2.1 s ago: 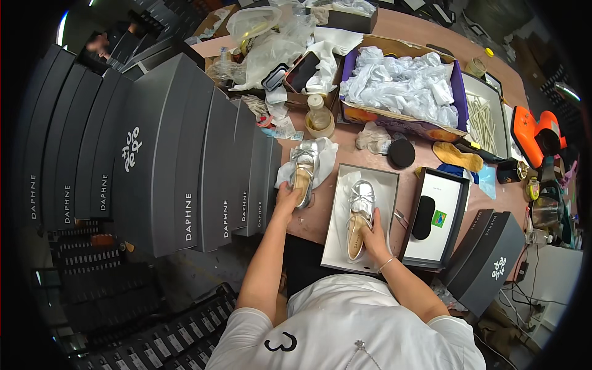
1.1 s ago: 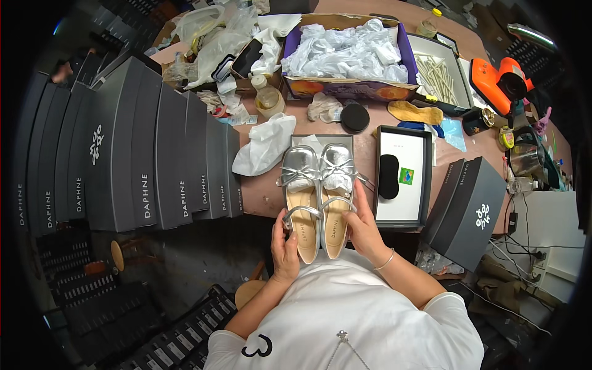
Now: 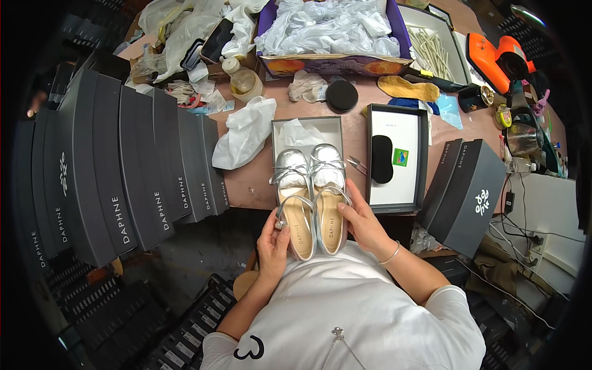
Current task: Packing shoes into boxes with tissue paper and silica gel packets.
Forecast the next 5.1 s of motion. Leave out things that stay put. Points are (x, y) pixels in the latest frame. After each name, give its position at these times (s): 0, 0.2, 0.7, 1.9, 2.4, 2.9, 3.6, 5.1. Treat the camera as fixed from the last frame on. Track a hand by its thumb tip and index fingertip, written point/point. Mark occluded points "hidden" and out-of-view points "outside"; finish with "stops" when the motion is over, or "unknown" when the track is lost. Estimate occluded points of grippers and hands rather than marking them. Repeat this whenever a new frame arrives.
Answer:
silver bow shoe: (294, 202) (299, 202) (302, 198) (299, 212) (274, 201) (295, 209) (292, 194) (355, 187)
silver bow shoe: (329, 196) (335, 198) (341, 195) (409, 158) (420, 159) stops
white shoe dust bag: (244, 133) (244, 133) (244, 133) (244, 133) (244, 133) (244, 133) (244, 133) (255, 142)
left hand: (287, 226)/(279, 207) (292, 231)/(281, 208) (303, 233)/(284, 208) (298, 223)/(321, 220) (278, 212)/(294, 198) (270, 212)/(300, 199) (293, 217)/(303, 188) (235, 145)/(236, 142)
right hand: (339, 206)/(345, 183) (344, 211)/(353, 182) (348, 217)/(364, 174) (418, 163)/(427, 144) (323, 264)/(307, 214) (318, 268)/(310, 233) (334, 253)/(312, 246) (378, 207)/(349, 207)

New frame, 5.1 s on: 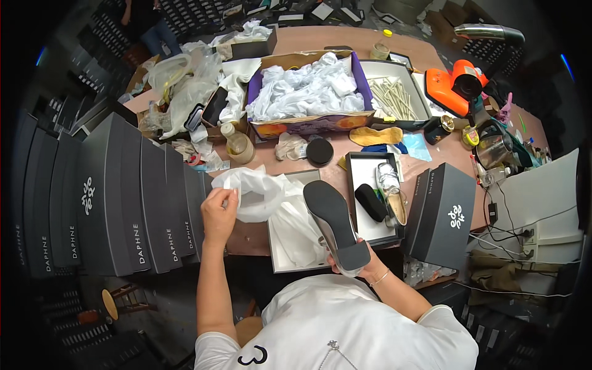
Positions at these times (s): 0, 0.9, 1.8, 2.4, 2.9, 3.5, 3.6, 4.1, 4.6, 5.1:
silver bow shoe: (335, 225) (294, 252) (255, 248) hidden hidden hidden hidden hidden hidden hidden
silver bow shoe: (390, 192) (390, 192) (390, 192) (390, 192) (390, 192) (390, 192) (390, 192) (390, 192) (392, 187) (340, 239)
white shoe dust bag: (250, 193) (261, 215) (255, 246) (233, 250) (270, 247) (372, 205) (361, 206) (304, 221) (306, 254) (306, 254)
white shoe dust bag: (294, 222) (294, 222) (294, 222) (294, 222) (294, 222) (294, 222) (289, 221) (279, 166) (306, 186) (341, 183)
left hand: (234, 194)/(234, 193) (266, 264)/(276, 241) (229, 267)/(227, 248) (215, 280)/(216, 264) (252, 268)/(266, 248) (305, 198)/(291, 173) (288, 176)/(284, 167) (248, 196)/(230, 191) (268, 218)/(271, 196) (311, 195)/(308, 191)
right hand: (356, 238)/(332, 242) (299, 243)/(290, 242) (289, 249)/(284, 222) (261, 211)/(250, 200) (276, 290)/(262, 297) (384, 219)/(371, 204) (378, 226)/(363, 208) (317, 237)/(321, 214) (392, 216)/(402, 189) (355, 263)/(346, 228)

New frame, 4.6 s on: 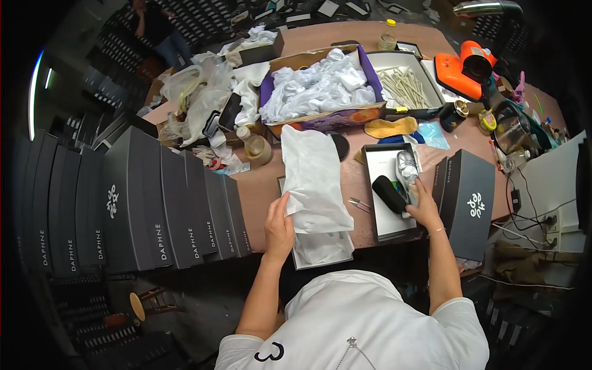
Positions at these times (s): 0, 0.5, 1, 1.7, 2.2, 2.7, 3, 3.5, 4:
silver bow shoe: (409, 178) (352, 231) (350, 225) (343, 228) hidden hidden hidden hidden hidden
white shoe dust bag: (314, 180) (340, 172) (327, 184) (333, 174) (330, 191) (329, 206) (237, 230) (377, 208) (317, 201)
left hand: (285, 215)/(287, 193) (325, 190)/(322, 186) (308, 204)/(308, 192) (319, 225)/(324, 206) (360, 265)/(369, 252) (314, 262)/(305, 238) (253, 247)/(245, 228) (355, 196)/(351, 180) (315, 216)/(315, 207)
right hand: (411, 207)/(420, 179) (369, 255)/(360, 220) (369, 210)/(353, 210) (348, 223)/(338, 205) (337, 214)/(333, 196) (314, 222)/(310, 203) (300, 266)/(291, 255) (383, 210)/(373, 206) (323, 207)/(330, 196)

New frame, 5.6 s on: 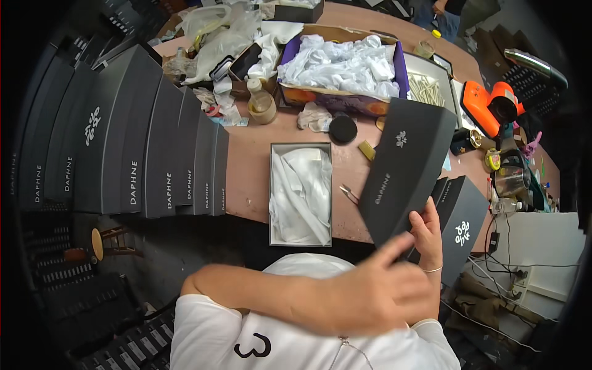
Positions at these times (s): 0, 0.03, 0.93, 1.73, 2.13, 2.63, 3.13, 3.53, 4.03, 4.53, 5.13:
grey Daphne shoebox: (301, 194) (301, 194) (305, 199) (102, 137) hidden hidden hidden hidden hidden hidden hidden
grey Daphne box lid: (405, 171) (398, 163) (304, 189) (78, 115) hidden hidden hidden hidden hidden hidden hidden
grey shoebox base: (450, 227) (450, 227) (450, 227) (445, 227) (443, 228) (346, 215) (312, 189) (312, 189) (313, 187) (312, 189) (309, 185)
grey box lid with white logo: (462, 232) (462, 232) (462, 232) (462, 232) (455, 233) (347, 211) (290, 176) (250, 184) (253, 158) stops
white tissue paper sheet: hidden hidden hidden hidden hidden hidden hidden (316, 187) (341, 176) (339, 190) (247, 176)
shoe wrapped in white bag: hidden hidden hidden hidden hidden hidden hidden (304, 163) (302, 171) (401, 190) (403, 184)
left hand: (397, 319)/(418, 294) (388, 288)/(406, 259) (282, 209)/(285, 204) (56, 197)/(45, 184) (335, 213)/(339, 189) (312, 234)/(317, 217) (260, 189)/(246, 167) (278, 201)/(272, 184) (316, 237)/(315, 225) (311, 228)/(316, 219) (282, 244)/(286, 244)
right hand: (405, 209)/(403, 193) (412, 206)/(409, 188) (332, 206)/(335, 189) (416, 185)/(429, 149) (456, 251)/(459, 245) (362, 242)/(378, 215) (305, 209)/(325, 176) (344, 206)/(344, 190) (313, 181)/(311, 155) (399, 182)/(395, 165) (243, 230)/(235, 213)

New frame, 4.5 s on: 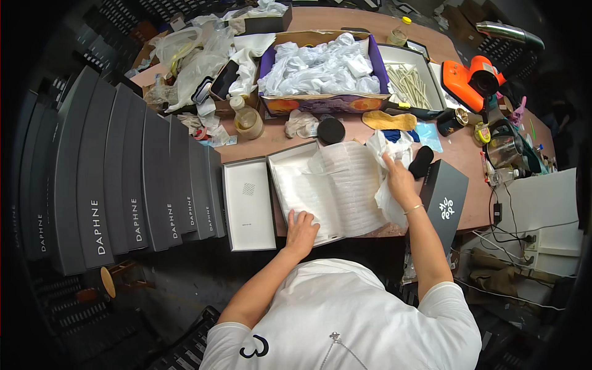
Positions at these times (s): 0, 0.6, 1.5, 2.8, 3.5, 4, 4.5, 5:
white tissue paper sheet: (333, 192) (242, 196) (238, 217) (238, 217) (259, 210) (300, 205) (320, 194) (319, 196)
white block-heel shoe: hidden (294, 199) (289, 197) (356, 179) (348, 170) stops
white shoe dust bag: hidden (294, 197) (294, 197) (251, 200) (247, 208) (247, 208) (263, 205) (247, 195)
left hand: (314, 234)/(317, 225) (289, 255)/(293, 254) (248, 190)/(262, 180) (282, 214)/(289, 204) (286, 207)/(292, 189) (304, 205)/(299, 189) (277, 212)/(274, 190) (283, 224)/(279, 197)
right hand: (390, 173)/(382, 157) (249, 249)/(238, 234) (303, 221)/(301, 216) (356, 212)/(374, 191) (310, 202)/(315, 193) (359, 201)/(352, 187) (382, 191)/(380, 180) (390, 186)/(389, 176)

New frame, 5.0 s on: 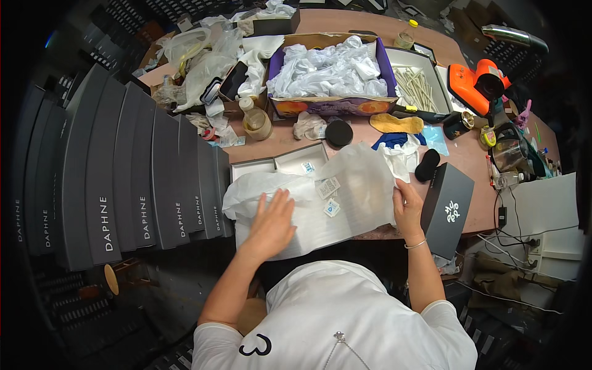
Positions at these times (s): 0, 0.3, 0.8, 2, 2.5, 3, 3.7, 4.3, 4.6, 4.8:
white tissue paper sheet: (328, 199) (331, 184) (313, 185) (307, 197) (314, 188) stops
white block-heel shoe: (357, 173) (357, 173) (357, 173) (358, 173) (375, 203) (335, 219) (327, 219) (309, 249) stops
white shoe dust bag: (254, 196) (256, 160) stops
left hand: (290, 226)/(287, 198) (318, 212)/(316, 203) (298, 218)/(284, 209) (291, 211)/(276, 192) (313, 188)/(315, 175) (299, 195)/(304, 188) (286, 200)/(300, 191) (287, 213)/(303, 208) stops
right hand: (398, 189)/(397, 179) (390, 188)/(390, 171) (308, 219)/(305, 204) (342, 201)/(355, 174) (398, 220)/(376, 212) (364, 227)/(340, 226) (335, 248)/(327, 226) (308, 232)/(309, 227) stops

